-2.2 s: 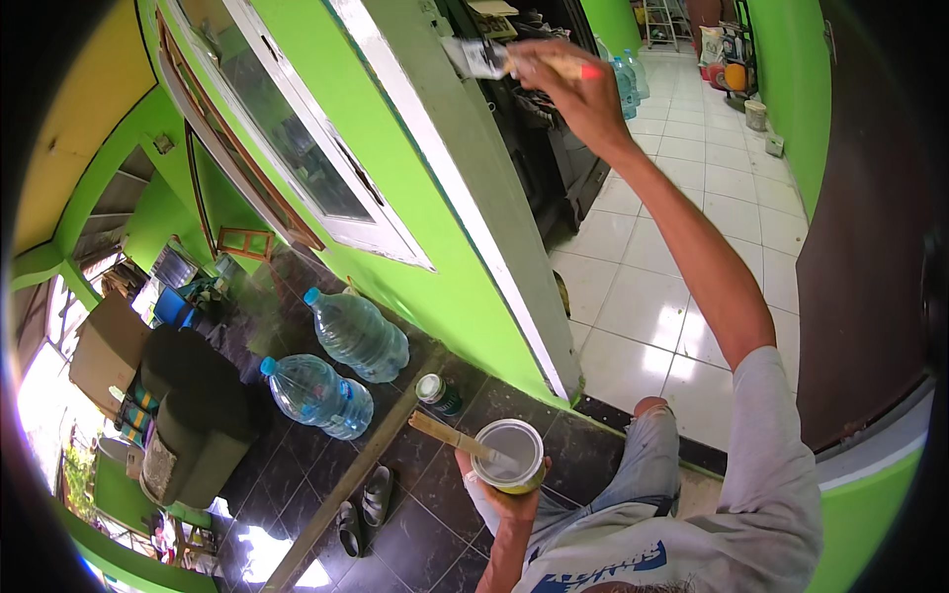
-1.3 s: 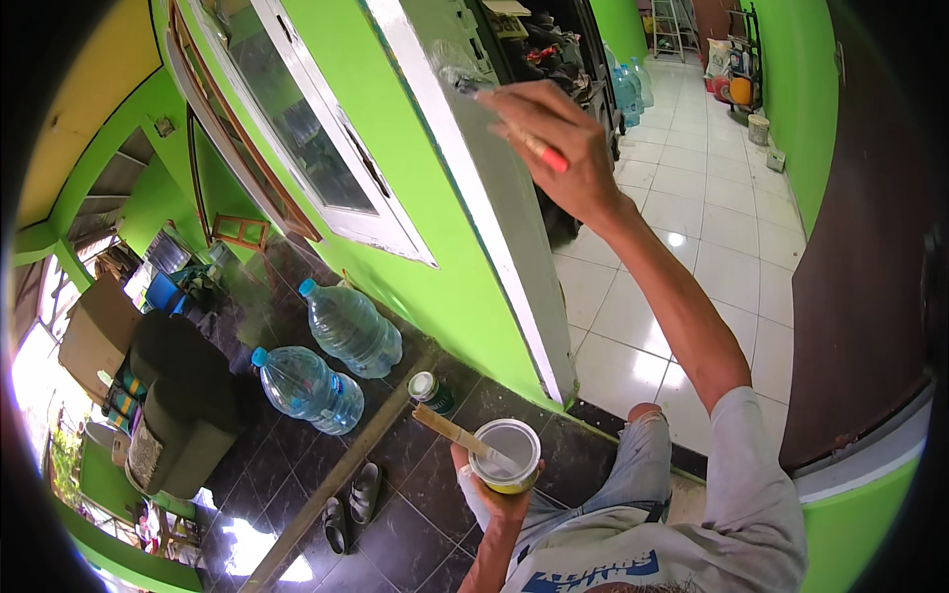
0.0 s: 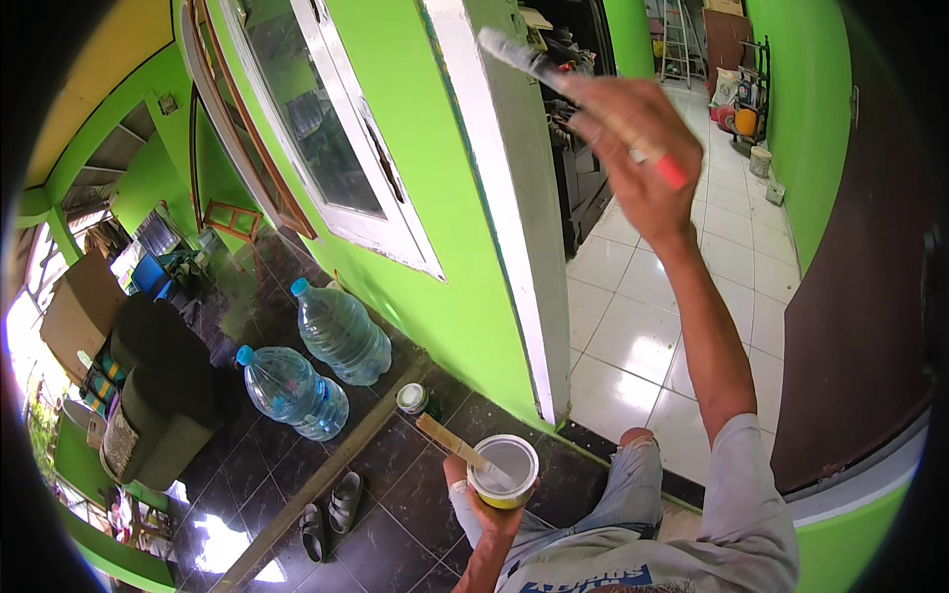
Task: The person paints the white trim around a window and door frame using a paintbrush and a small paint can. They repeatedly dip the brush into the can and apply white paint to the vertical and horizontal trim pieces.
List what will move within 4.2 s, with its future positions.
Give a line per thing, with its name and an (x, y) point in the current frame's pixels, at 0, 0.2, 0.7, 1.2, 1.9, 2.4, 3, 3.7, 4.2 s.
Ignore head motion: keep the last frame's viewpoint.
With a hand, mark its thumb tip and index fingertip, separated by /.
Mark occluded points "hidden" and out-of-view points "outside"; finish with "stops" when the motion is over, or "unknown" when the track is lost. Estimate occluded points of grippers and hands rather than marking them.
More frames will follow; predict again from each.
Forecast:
paint-stained brush with dark ferrule and red tip: (578, 98) (567, 52) (612, 27) (573, 224) (590, 187) (601, 106) (606, 137) (536, 173) (575, 202)
right hand: (575, 117)/(572, 84) (613, 42)/(588, 30) (582, 28)/outside (584, 231)/(560, 211) (597, 209)/(579, 184) (634, 102)/(610, 93) (626, 132)/(612, 120) (523, 183)/(527, 149) (565, 226)/(572, 193)

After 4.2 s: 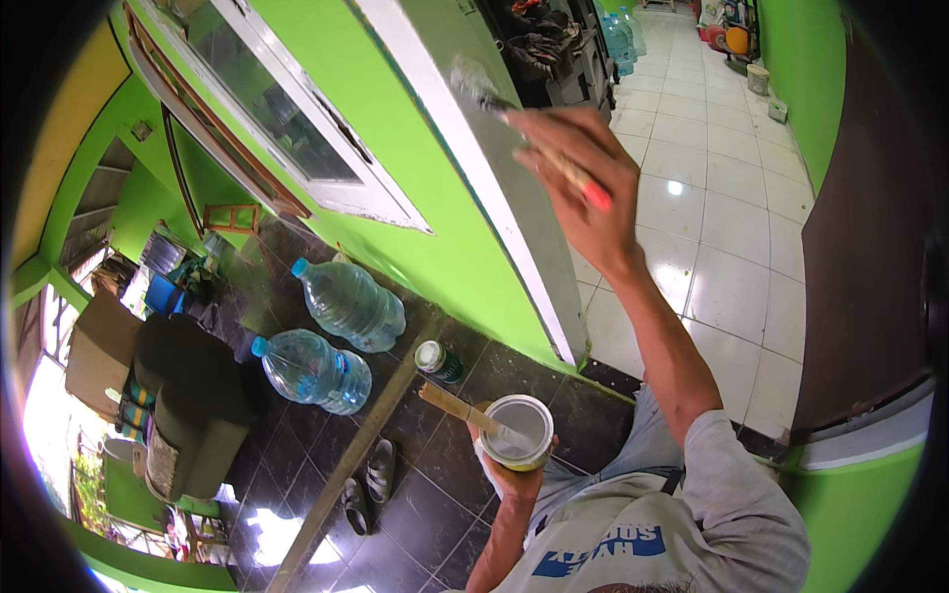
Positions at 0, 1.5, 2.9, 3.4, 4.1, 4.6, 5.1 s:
yellow paint can with wooden stir stick: (516, 433) (542, 421) (556, 421) (551, 424) (562, 431) (556, 453) (541, 427)
paint-stained brush with dark ferrule and red tip: (526, 130) (590, 378) (584, 419) (566, 417) (588, 441) (663, 361) (563, 347)
left hand: (476, 438)/(507, 410) (501, 436)/(525, 411) (506, 432)/(530, 410) (499, 435)/(524, 414) (508, 434)/(535, 410) (495, 448)/(523, 413) (488, 432)/(519, 403)
right hand: (523, 159)/(518, 121) (626, 369)/(613, 362) (586, 415)/(590, 412) (601, 422)/(572, 417) (623, 445)/(582, 446) (689, 322)/(673, 323) (597, 321)/(576, 325)

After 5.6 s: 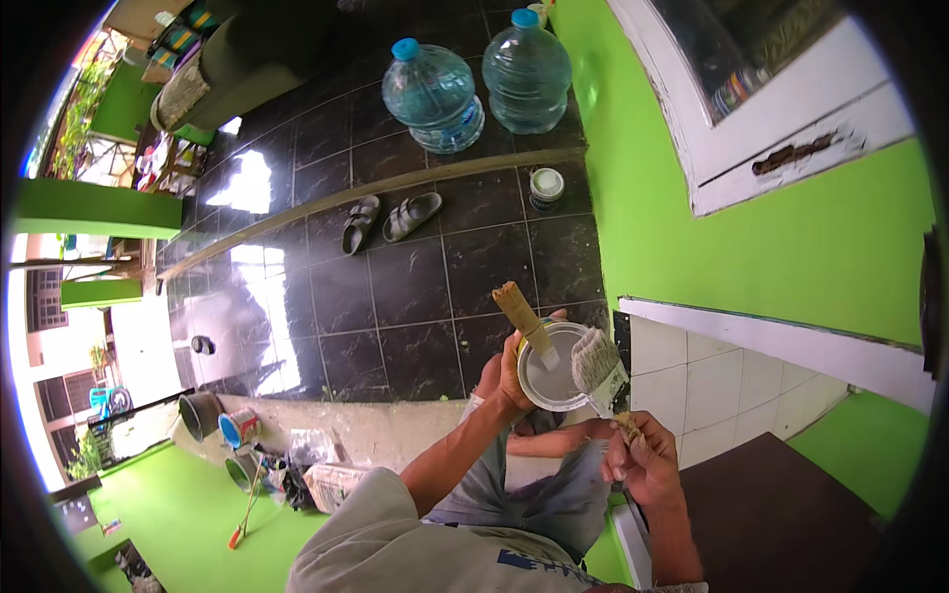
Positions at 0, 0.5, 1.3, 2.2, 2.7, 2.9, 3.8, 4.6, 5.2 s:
yellow paint can with wooden stir stick: (559, 365) (452, 417) (229, 151) outside outside outside outside outside outside
paint-stained brush with dark ferrule and red tip: (612, 397) (517, 452) (190, 69) outside outside outside (540, 29) outside outside
wide brush with yellow handle and red tip: hidden (548, 7) (548, 7) (548, 7) (548, 7) (548, 7) (558, 28) outside outside
small clear plastic cup: hidden (540, 14) (540, 14) (540, 14) (540, 14) (540, 14) (546, 28) outside outside
left hand: (521, 322)/(567, 314) (379, 372)/(449, 343) (203, 152)/(230, 127) outside outside outside outside outside outside
right hand: (642, 438)/(618, 427) (513, 515)/(529, 498) (162, 103)/(182, 97) outside outside (501, 0)/(516, 0) (531, 31)/(553, 31) (481, 2)/outside outside

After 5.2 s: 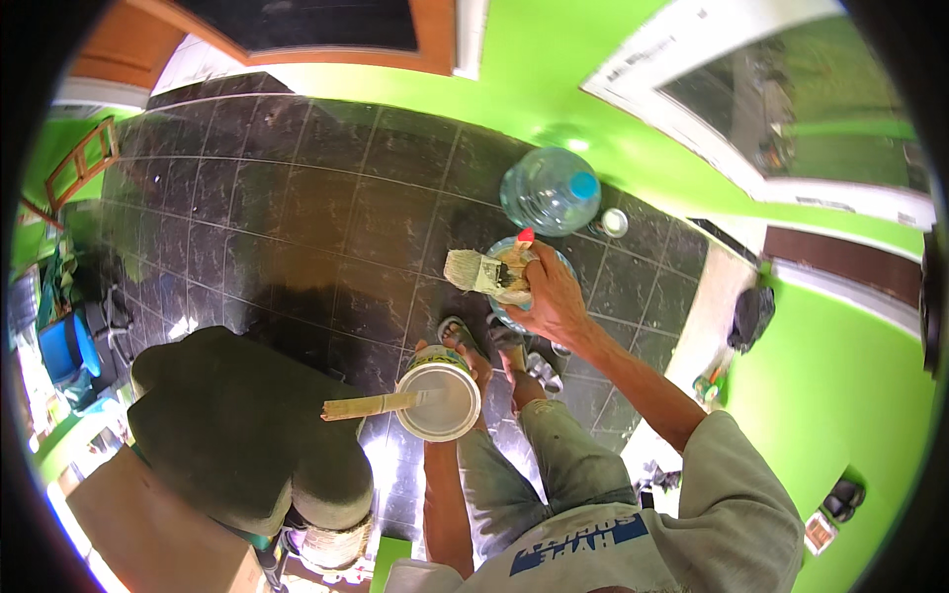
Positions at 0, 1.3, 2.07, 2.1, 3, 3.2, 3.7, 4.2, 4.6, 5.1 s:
yellow paint can with wooden stir stick: (437, 396) (629, 436) (670, 308) (666, 304) (636, 276) (636, 279) (633, 279) stops
paint-stained brush with dark ferrule and red tip: (497, 277) (713, 297) (659, 244) (652, 244) (617, 215) (616, 216) (623, 218) (627, 199) (620, 205) (632, 206)
wide brush with yellow handle and red tip: (520, 249) (735, 296) (673, 239) (666, 238) (629, 217) (629, 218) (632, 218) (630, 225) stops
small clear plastic cup: (513, 277) (725, 315) (673, 251) (666, 250) (627, 230) stops
left hand: (396, 383)/(419, 341) (609, 435)/(617, 400) (656, 306)/(654, 280) (653, 299)/(652, 273) (640, 294)/(627, 263) (640, 297)/(626, 268) (635, 299)/(622, 272) (635, 301)/(621, 273) (630, 297)/(617, 273) (629, 295)/(618, 270)
right hand: (507, 302)/(524, 261) (706, 322)/(725, 290) (663, 263)/(668, 237) (658, 260)/(663, 234) (613, 236)/(627, 215) (611, 238)/(626, 216) (620, 234)/(631, 217) (625, 213)/(626, 208) (622, 218)/(626, 214) (631, 221)/(636, 217)

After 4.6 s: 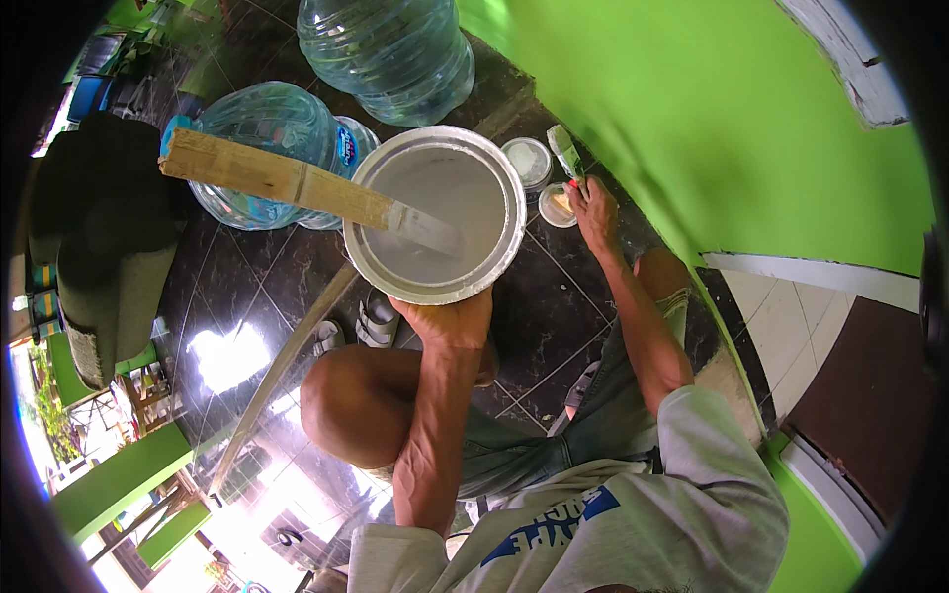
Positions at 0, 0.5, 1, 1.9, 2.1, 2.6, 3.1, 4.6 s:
yellow paint can with wooden stir stick: (434, 215) (435, 216) (441, 215) (445, 211) (448, 211) (456, 229) (503, 240) (532, 235)
paint-stained brush with dark ferrule and red tip: (572, 163) (588, 166) (593, 167) (590, 169) (609, 166) (643, 183) (663, 192) (611, 165)
wide brush with yellow handle and red tip: (565, 197) (570, 199) (573, 199) (572, 200) (576, 199) (591, 206) (599, 208) (581, 236)
left hand: (371, 248)/(418, 206) (378, 245)/(424, 203) (375, 250)/(425, 205) (382, 249)/(430, 203) (383, 250)/(432, 202) (404, 260)/(445, 211) (458, 251)/(485, 224) (473, 241)/(504, 218)
right hand: (567, 187)/(580, 187) (577, 191)/(591, 192) (580, 193)/(595, 195) (580, 195)/(596, 198) (591, 191)/(603, 195) (618, 206)/(623, 210) (634, 209)/(637, 210) (626, 202)/(631, 183)

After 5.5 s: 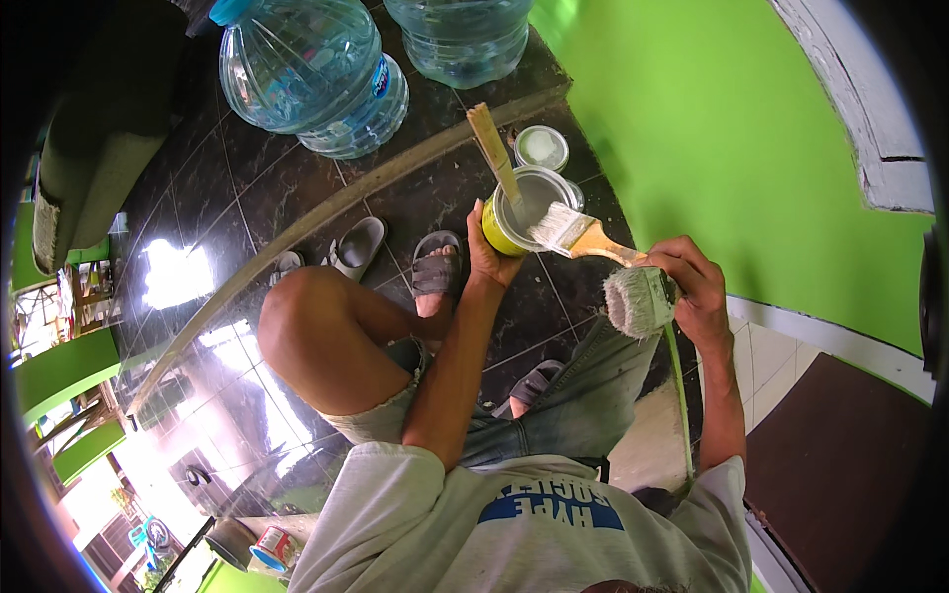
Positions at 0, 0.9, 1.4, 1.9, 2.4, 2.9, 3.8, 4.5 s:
yellow paint can with wooden stir stick: (526, 212) (531, 215) (535, 214) (505, 213) (488, 215) (480, 215) (489, 216) (495, 221)
paint-stained brush with dark ferrule and red tip: (647, 299) (714, 302) (587, 310) (603, 349) (576, 196) (563, 201) (558, 194) (559, 187)
wide brush with yellow handle and red tip: (590, 239) (624, 253) (581, 206) (530, 212) (514, 210) (506, 210) (513, 213) (519, 222)
left hand: (474, 200)/(511, 189) (477, 202)/(513, 193) (486, 208)/(523, 194) (462, 214)/(499, 191) (443, 215)/(476, 193) (437, 218)/(469, 194) (444, 218)/(478, 195) (446, 218)/(486, 194)
right hand: (658, 273)/(649, 260) (693, 281)/(691, 259) (595, 280)/(603, 261) (594, 313)/(606, 291) (598, 201)/(595, 195) (569, 197)/(566, 195) (553, 190)/(574, 162) (600, 236)/(610, 198)

